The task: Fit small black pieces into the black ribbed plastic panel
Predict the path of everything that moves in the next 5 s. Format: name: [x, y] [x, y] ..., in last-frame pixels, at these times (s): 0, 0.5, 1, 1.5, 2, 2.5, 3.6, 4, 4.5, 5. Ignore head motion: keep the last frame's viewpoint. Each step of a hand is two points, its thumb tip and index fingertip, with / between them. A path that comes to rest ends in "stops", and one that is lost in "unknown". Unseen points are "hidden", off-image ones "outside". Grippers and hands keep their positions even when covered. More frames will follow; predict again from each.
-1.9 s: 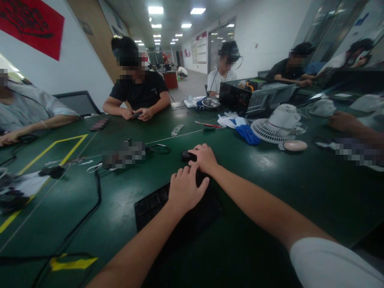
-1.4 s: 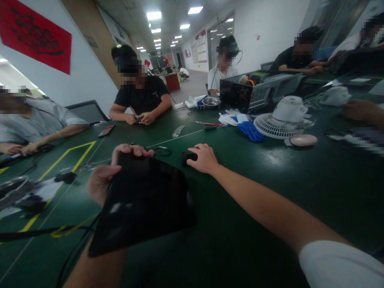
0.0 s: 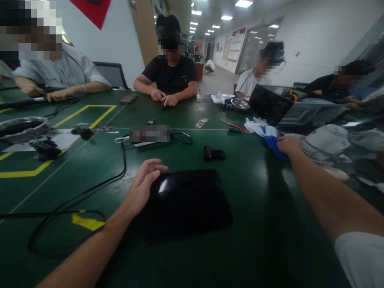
small black plastic bracket: [214, 154] [214, 154] [213, 155] [213, 156] [219, 149] [212, 152] [185, 170] [184, 173] [186, 173] [183, 174]
left hand: [159, 169]/[160, 163] [160, 171]/[162, 165] [162, 172]/[163, 165] [161, 171]/[163, 166] [163, 171]/[164, 166] [167, 175]/[166, 168] [167, 175]/[166, 169] [167, 175]/[166, 169] [167, 175]/[167, 169] [178, 188]/[177, 179]
right hand: [277, 136]/[278, 142] [274, 135]/[276, 134] [190, 155]/[184, 152] [209, 157]/[208, 145] [213, 153]/[216, 141] [208, 149]/[208, 137] [191, 176]/[182, 170] [191, 178]/[180, 171] [192, 180]/[186, 174] [189, 177]/[181, 172]

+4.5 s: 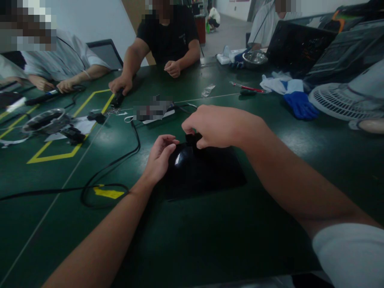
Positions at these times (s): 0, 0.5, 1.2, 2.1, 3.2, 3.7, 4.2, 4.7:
small black plastic bracket: [193, 140] [188, 142] [188, 127] [194, 126] [191, 151] [201, 146] stops
left hand: [175, 145]/[174, 140] [187, 156]/[185, 149] [190, 157]/[184, 149] [182, 148]/[183, 142] [179, 150]/[179, 148] [176, 147]/[180, 148] [172, 144]/[177, 145] [200, 140]/[194, 121]
right hand: [199, 146]/[193, 141] [196, 144]/[188, 140] [186, 130]/[184, 124] [194, 133]/[186, 125] [196, 157]/[184, 149] [215, 109]/[220, 115] [197, 126]/[195, 123] [199, 124]/[197, 121]

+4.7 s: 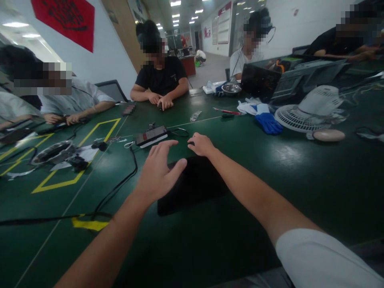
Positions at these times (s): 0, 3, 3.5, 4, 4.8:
black ribbed plastic panel: [192, 183] [165, 169] [169, 171] [167, 171] [173, 162]
right hand: [188, 145]/[188, 142] [197, 147]/[198, 139] [197, 149]/[195, 148] [198, 149]/[197, 147] [208, 137]/[210, 136]

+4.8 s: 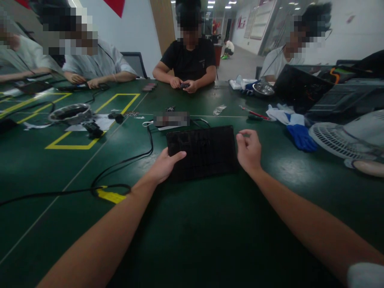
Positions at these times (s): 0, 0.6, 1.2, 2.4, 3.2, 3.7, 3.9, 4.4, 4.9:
small silver screw: hidden [205, 126] hidden hidden [205, 144] [203, 144] [203, 144] hidden hidden
right hand: [238, 135]/[238, 134] [207, 130]/[204, 129] [213, 138]/[210, 141] [213, 144]/[209, 144] [208, 145]/[202, 146] stops

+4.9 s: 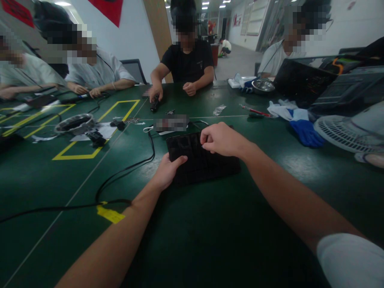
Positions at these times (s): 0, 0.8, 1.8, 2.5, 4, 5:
black ribbed plastic panel: [203, 158] [203, 158] [210, 155] stops
left hand: [189, 157]/[186, 152] [188, 157]/[184, 153] [179, 137]/[190, 138] [183, 145]/[195, 145] [185, 152]/[195, 146] [187, 153]/[196, 147]
right hand: [207, 146]/[202, 148] [203, 145]/[204, 147] [210, 143]/[208, 145] [214, 145]/[209, 147] [213, 139]/[214, 139] [210, 143]/[213, 138]

